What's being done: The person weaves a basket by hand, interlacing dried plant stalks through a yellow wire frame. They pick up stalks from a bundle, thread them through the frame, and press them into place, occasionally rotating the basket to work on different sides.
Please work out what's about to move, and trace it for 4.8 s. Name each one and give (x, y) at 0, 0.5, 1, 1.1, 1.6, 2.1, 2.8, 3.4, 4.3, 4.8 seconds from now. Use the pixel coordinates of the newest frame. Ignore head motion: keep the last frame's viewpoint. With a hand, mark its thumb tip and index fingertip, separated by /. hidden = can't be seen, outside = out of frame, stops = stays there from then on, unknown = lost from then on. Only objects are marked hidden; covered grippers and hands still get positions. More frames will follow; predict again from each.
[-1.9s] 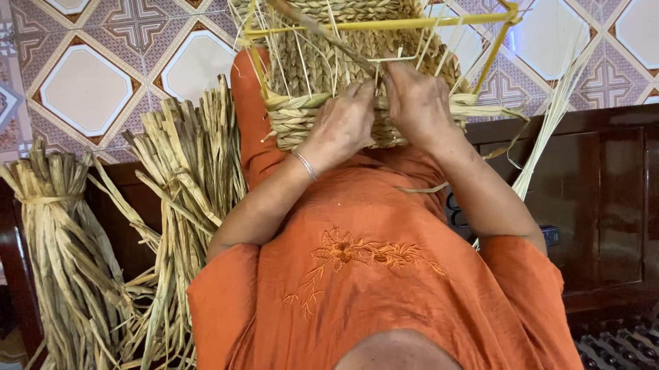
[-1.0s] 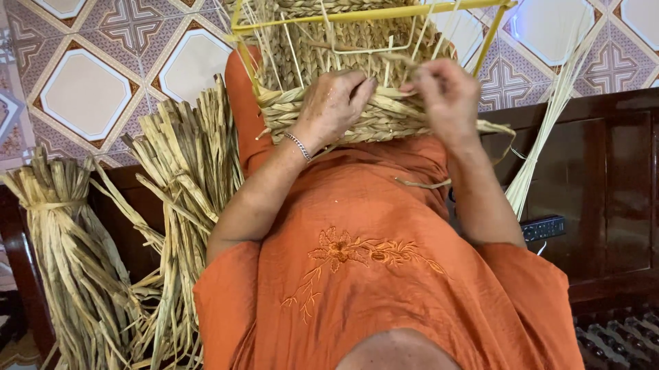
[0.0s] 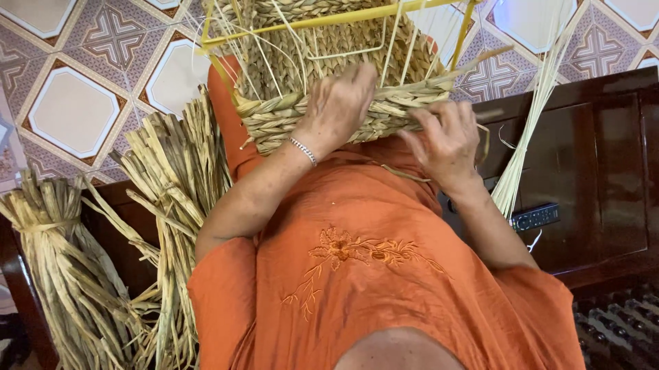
woven basket with yellow wire frame: (338, 62) (337, 59) (333, 60) (336, 59) (337, 59) (331, 61) (326, 62) (321, 60) stops
left hand: (367, 80)/(362, 84) (361, 115)/(374, 85) (359, 93)/(354, 97) (359, 87)/(354, 93) (366, 72)/(377, 66) (382, 111)/(385, 92) (370, 86)/(370, 81) (373, 80)/(385, 66) (386, 87)/(389, 82) (377, 78)/(376, 80)
right hand: (405, 127)/(422, 115) (407, 91)/(421, 88) (395, 82)/(418, 69) (398, 87)/(420, 76) (414, 107)/(429, 106) (434, 80)/(438, 74) (404, 87)/(424, 81) (432, 112)/(444, 98) (444, 67)/(449, 75) (419, 84)/(440, 80)

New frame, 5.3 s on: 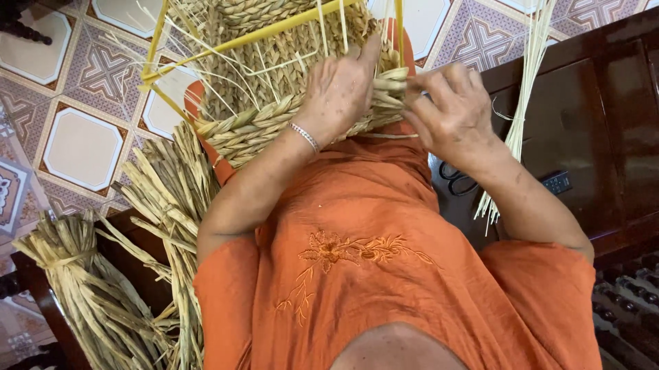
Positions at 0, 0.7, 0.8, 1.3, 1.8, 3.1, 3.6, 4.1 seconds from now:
woven basket with yellow wire frame: (286, 72) (287, 68) (287, 67) (286, 72) (286, 68) (311, 87) (284, 113) (270, 121)
long dried plant stalk: hidden hidden hidden hidden hidden (205, 243) (179, 255) (198, 248)
left hand: (359, 65)/(368, 48) (356, 92)/(379, 57) (360, 97)/(382, 58) (376, 82)/(376, 74) (373, 81)/(367, 73) (149, 173)/(152, 175) (90, 221)/(80, 217) (140, 241)/(138, 238)
right hand: (403, 109)/(419, 101) (405, 114)/(413, 99) (405, 96)/(414, 81) (413, 63)/(416, 65) (397, 67)/(413, 67) (431, 96)/(441, 95) (377, 139)/(381, 141) (351, 153)/(358, 154)

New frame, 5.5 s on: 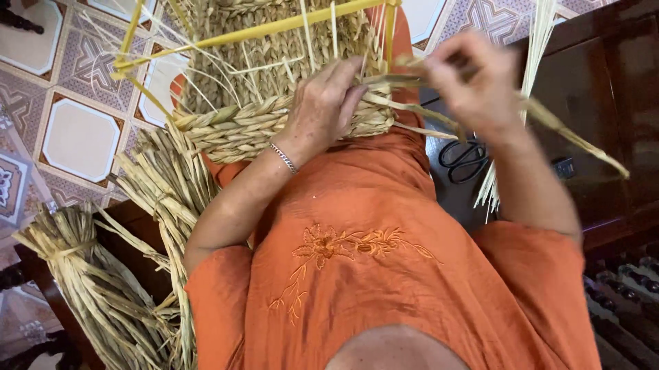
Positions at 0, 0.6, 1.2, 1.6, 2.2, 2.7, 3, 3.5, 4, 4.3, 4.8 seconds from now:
woven basket with yellow wire frame: (276, 70) (281, 66) (282, 64) (280, 62) (283, 61) (283, 64) (282, 62) (285, 62) (245, 53) (275, 63) (308, 12)
long dried plant stalk: (535, 109) (497, 81) (432, 81) (438, 85) (423, 89) (429, 101) (429, 103) (428, 120) (375, 136) (280, 224) (273, 160)
left hand: (361, 85)/(359, 66) (365, 104)/(355, 103) (380, 87)/(388, 59) (377, 67)/(374, 43) (382, 79)/(384, 77) (401, 78)/(387, 85) (408, 70)/(390, 78) (404, 69)/(388, 83) (273, 63)/(268, 93) (130, 112)/(145, 144) (122, 43)/(138, 60)
right hand: (441, 60)/(442, 61) (371, 85)/(395, 80) (414, 105)/(434, 97) (461, 12)/(469, 11) (409, 38)/(401, 21) (423, 36)/(420, 44) (433, 46)/(432, 30) (443, 54)/(433, 59) (500, 5)/(477, 13) outside outside

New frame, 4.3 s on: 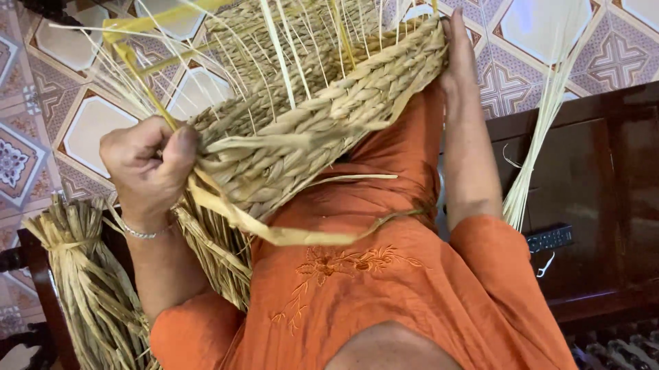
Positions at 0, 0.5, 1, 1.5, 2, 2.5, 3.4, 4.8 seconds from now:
woven basket with yellow wire frame: (304, 92) (336, 53) (333, 68) (331, 71) (333, 75) (320, 79) (330, 77) (330, 69)
long dried plant stalk: (299, 237) (291, 180) (319, 171) (323, 161) (242, 153) (302, 96) (263, 84) (376, 87)
left hand: (180, 124)/(185, 153) (172, 65)/(182, 81) (214, 86)/(212, 104) (225, 88)/(225, 109) (239, 97)/(231, 114) (237, 106)/(218, 100) (263, 122)/(256, 120) (253, 96)/(261, 93)
right hand: (463, 13)/(447, 14) (497, 12)/(488, 5) (477, 32)/(470, 34) (308, 140)/(307, 124) (244, 165)/(230, 163) (307, 95)/(307, 91) (250, 80)/(265, 75) (292, 112)/(300, 104)

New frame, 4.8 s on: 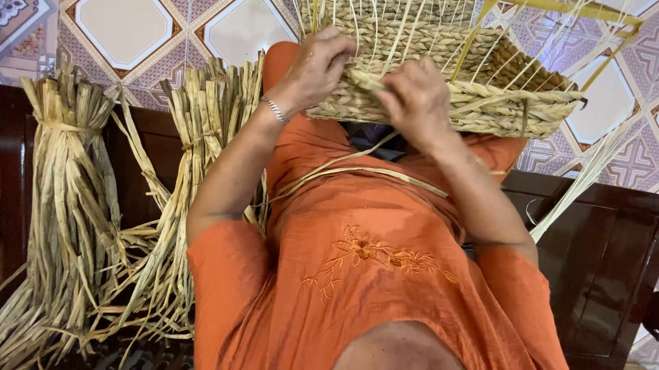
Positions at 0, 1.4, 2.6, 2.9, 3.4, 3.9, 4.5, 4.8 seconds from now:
woven basket with yellow wire frame: (443, 67) (440, 70) (400, 70) (410, 69) (431, 72) (443, 69) stops
long dried plant stalk: (463, 103) (388, 107) (382, 98) (382, 98) (382, 98) (390, 107) (362, 97) (380, 100)
long dried plant stalk: hidden hidden (221, 179) (302, 87) (560, 110) (507, 109) (483, 88) (483, 91)
left hand: (343, 56)/(353, 57) (344, 76)/(337, 76) (205, 91)/(207, 95) (282, 102)/(288, 102) (350, 72)/(351, 60) (343, 69)/(339, 73) (345, 75)/(338, 81) (348, 47)/(349, 24)
right hand: (375, 90)/(387, 86) (374, 71)/(406, 72) (405, 96)/(407, 95) (340, 113)/(332, 92) (639, 56)/(608, 49) (425, 70)/(433, 75) (359, 77)/(377, 77) (369, 109)/(392, 88)

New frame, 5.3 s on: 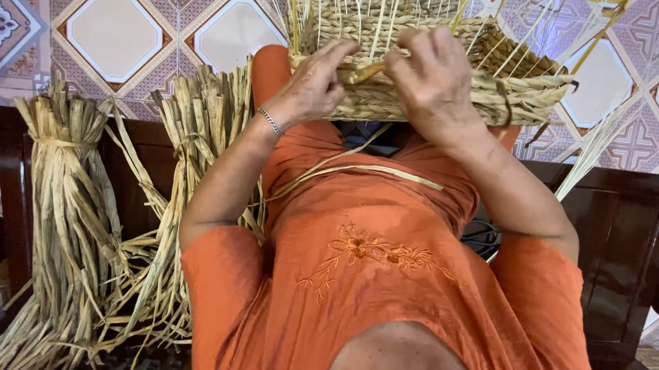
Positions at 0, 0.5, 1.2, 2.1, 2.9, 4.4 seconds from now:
long dried plant stalk: (376, 70) (380, 60) (392, 111) (382, 76) (396, 101) (407, 65)
long dried plant stalk: (484, 87) (420, 120) (475, 83) (512, 81) (500, 83) (420, 131)
left hand: (340, 84)/(358, 50) (362, 84)/(361, 62) (350, 76)/(343, 80) (366, 98)/(375, 75) (362, 75)/(357, 77) (382, 79)/(379, 70)
right hand: (393, 61)/(397, 57) (400, 43)/(418, 53) (374, 69)/(395, 60) (401, 66)/(415, 60) (385, 70)/(412, 62) (408, 76)/(424, 58)

